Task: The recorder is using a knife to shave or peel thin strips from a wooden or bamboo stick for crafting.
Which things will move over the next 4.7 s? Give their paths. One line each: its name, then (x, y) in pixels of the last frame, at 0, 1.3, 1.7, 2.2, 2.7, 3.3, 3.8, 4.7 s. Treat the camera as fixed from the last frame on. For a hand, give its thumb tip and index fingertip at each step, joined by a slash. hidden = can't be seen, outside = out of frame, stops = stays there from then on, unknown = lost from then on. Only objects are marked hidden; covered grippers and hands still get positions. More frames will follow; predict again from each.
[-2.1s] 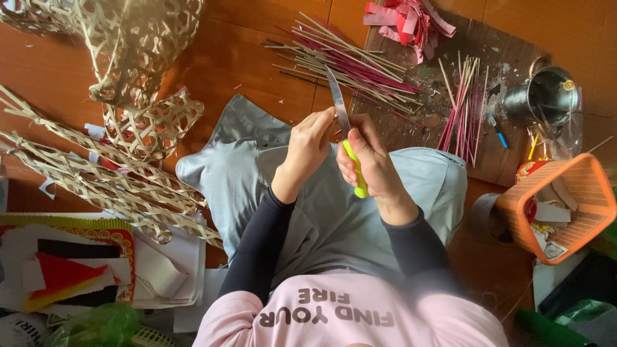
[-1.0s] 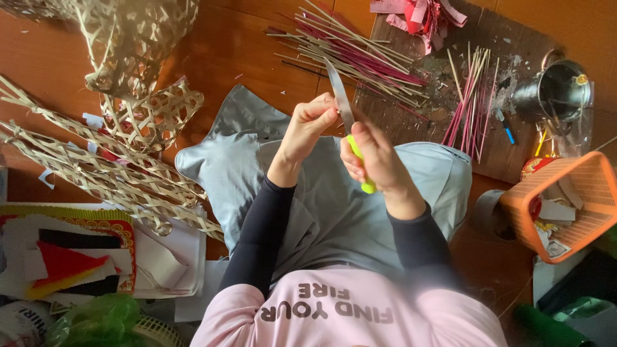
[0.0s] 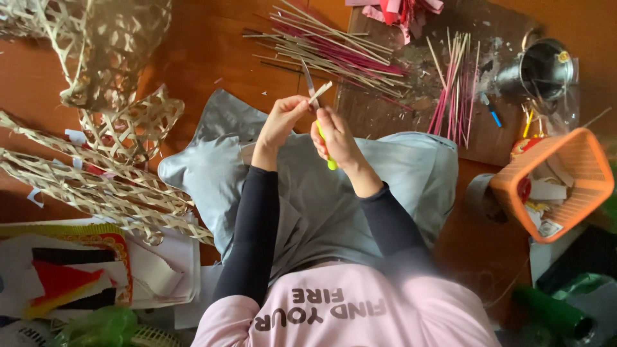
knife with yellow-green handle: (317, 114) (344, 130) (349, 133) (350, 135) (351, 131) (322, 139) (323, 124) (375, 93)
thin bamboo stick: (307, 103) (355, 107) (391, 104) (398, 98) (389, 94) (347, 73) (233, 68) hidden
left hand: (306, 102)/(314, 107) (326, 113)/(322, 120) (324, 125)/(321, 133) (325, 127)/(324, 138) (323, 125)/(322, 139) (321, 118)/(319, 114) (282, 94)/(285, 98) (277, 89)/(282, 88)
right hand: (321, 110)/(315, 122) (352, 122)/(328, 109) (362, 125)/(332, 111) (359, 127)/(334, 114) (363, 122)/(335, 109) (316, 129)/(310, 120) (315, 125)/(306, 115) (366, 93)/(371, 97)

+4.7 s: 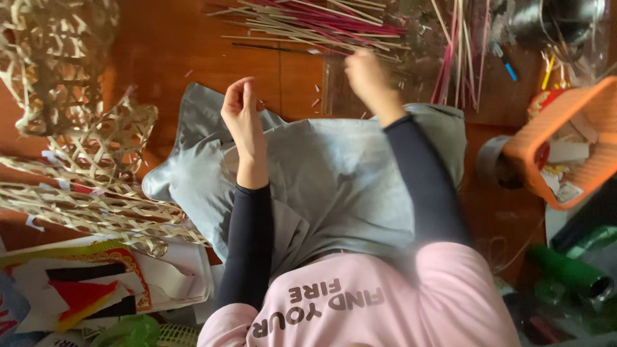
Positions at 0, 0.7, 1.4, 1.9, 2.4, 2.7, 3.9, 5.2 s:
knife with yellow-green handle: (359, 67) (310, 114) (314, 138) (313, 137) (317, 137) (321, 137) (335, 112) (320, 125)
thin bamboo stick: hidden (268, 95) (294, 113) (296, 112) (301, 114) (308, 117) (302, 95) (309, 98)
left hand: (247, 83)/(253, 80) (236, 76)/(233, 68) (296, 119)/(293, 104) (298, 121)/(293, 103) (302, 121)/(298, 106) (305, 124)/(306, 107) (265, 94)/(260, 78) (293, 108)/(302, 108)
right hand: (349, 69)/(354, 72) (300, 111)/(303, 106) (323, 135)/(298, 115) (319, 137)/(299, 110) (325, 136)/(308, 120) (329, 136)/(318, 126) (344, 104)/(341, 64) (327, 119)/(309, 115)

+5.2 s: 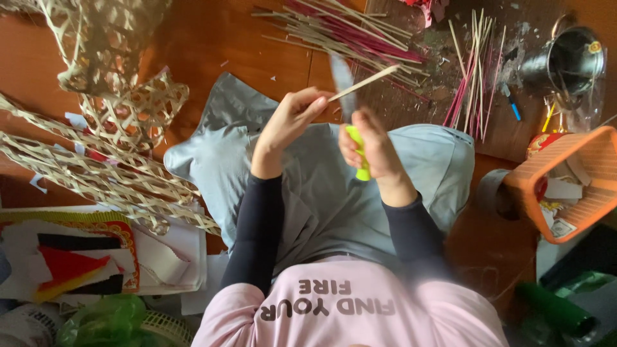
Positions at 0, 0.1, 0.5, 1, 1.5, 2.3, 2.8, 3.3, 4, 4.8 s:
knife with yellow-green handle: (350, 120) (373, 105) (353, 118) (350, 111) (338, 110) (419, 79) hidden hidden (360, 124) (346, 128)
thin bamboo stick: (342, 93) (371, 78) (363, 98) (393, 85) (387, 73) (388, 101) hidden hidden hidden hidden
thin bamboo stick: hidden hidden hidden hidden hidden hidden hidden (315, 53) (327, 99) (330, 103)
left hand: (327, 100)/(333, 103) (318, 100)/(315, 110) (335, 106)/(333, 115) (326, 108)/(322, 116) (332, 111)/(334, 112) (345, 124)/(339, 122) (334, 124)/(325, 116) (304, 90)/(302, 81) (328, 106)/(330, 92) (328, 110)/(333, 93)
right hand: (358, 115)/(341, 110) (383, 104)/(372, 137) (359, 114)/(349, 125) (359, 108)/(336, 95) (341, 108)/(333, 89) (400, 76)/(392, 83) (458, 84)/(461, 87) (384, 82)/(389, 85) (381, 121)/(353, 100) (356, 128)/(335, 102)

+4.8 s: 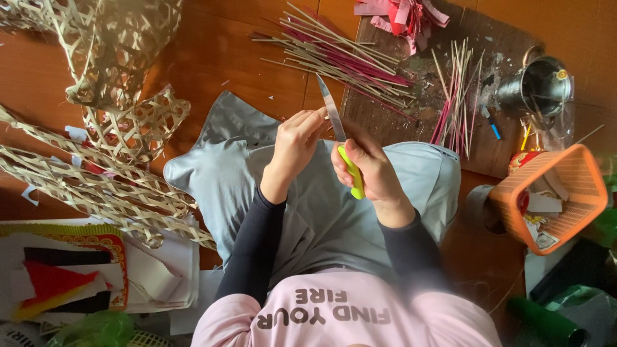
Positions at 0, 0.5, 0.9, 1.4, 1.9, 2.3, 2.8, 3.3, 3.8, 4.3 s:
knife with yellow-green handle: (341, 141) (342, 136) (337, 128) (331, 132) (325, 136) (320, 139) (339, 137) (336, 142) stops
thin bamboo stick: (327, 118) (328, 120) (320, 113) (323, 110) (304, 129) (309, 129) (318, 126) (329, 124) (341, 114) (364, 118)
left hand: (325, 125)/(330, 108) (329, 124)/(332, 108) (319, 121)/(324, 109) (307, 110)/(294, 79) (307, 127)/(306, 127) (313, 133)/(313, 132) (312, 128)/(313, 129) (316, 130)/(317, 133) (310, 125)/(310, 131) (316, 131)/(318, 134)
right hand: (351, 141)/(331, 117) (348, 136)/(334, 124) (348, 134)/(336, 114) (356, 146)/(371, 97) (333, 148)/(323, 118) (328, 153)/(318, 126) (343, 148)/(335, 117) (344, 148)/(327, 129) (349, 142)/(329, 144) (355, 140)/(346, 167)

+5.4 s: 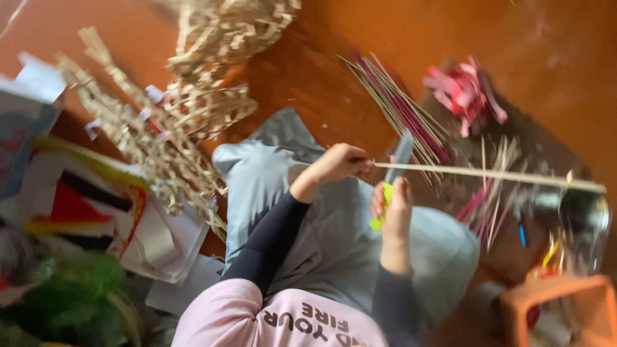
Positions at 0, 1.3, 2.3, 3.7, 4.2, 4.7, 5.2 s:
knife with yellow-green handle: (390, 180) (403, 161) hidden (398, 171) (429, 161) (407, 179) (404, 180)
thin bamboo stick: (482, 173) (389, 113) hidden hidden hidden hidden hidden
thin bamboo stick: hidden hidden hidden (391, 153) (404, 157) (399, 151) (400, 154)
left hand: (372, 164)/(369, 165) (379, 174)/(380, 166) (378, 187)/(378, 179) (387, 152)/(399, 139) (396, 162)/(401, 156) (393, 155)/(396, 150) (395, 158)/(398, 151)
right hand: (402, 177)/(389, 163) (388, 158)/(387, 154) (432, 155)/(437, 152) (396, 185)/(409, 153) (428, 167)/(441, 143) (416, 181)/(405, 152) (415, 179)/(402, 157)

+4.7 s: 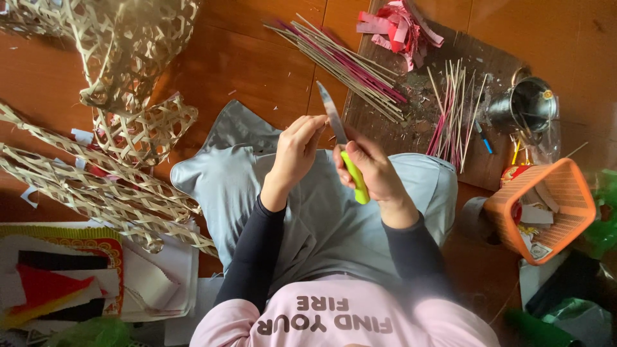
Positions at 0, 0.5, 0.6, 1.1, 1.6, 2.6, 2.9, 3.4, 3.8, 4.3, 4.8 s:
knife with yellow-green handle: (343, 147) (343, 148) (342, 148) (347, 148) (345, 153) (341, 154) (340, 157) (340, 162) (336, 153) (326, 152) (328, 143)
thin bamboo stick: (328, 120) (330, 124) (329, 125) (334, 125) (331, 132) (330, 136) (331, 140) (329, 145) (331, 143) (322, 135) (321, 131)
left hand: (323, 127)/(325, 121) (326, 129)/(327, 121) (326, 129)/(326, 120) (329, 129)/(330, 119) (328, 132)/(330, 132) (328, 139)/(328, 140) (328, 142)/(328, 142) (327, 148)/(327, 149) (327, 145)/(330, 144) (317, 134)/(321, 138) (318, 130)/(324, 137)
right hand: (351, 146)/(334, 120) (351, 144)/(334, 125) (352, 146)/(332, 130) (355, 146)/(338, 127) (353, 153)/(335, 133) (351, 155)/(334, 143) (349, 158)/(338, 146) (350, 159)/(339, 152) (339, 155)/(332, 132) (327, 150)/(316, 136) (325, 146)/(320, 131)

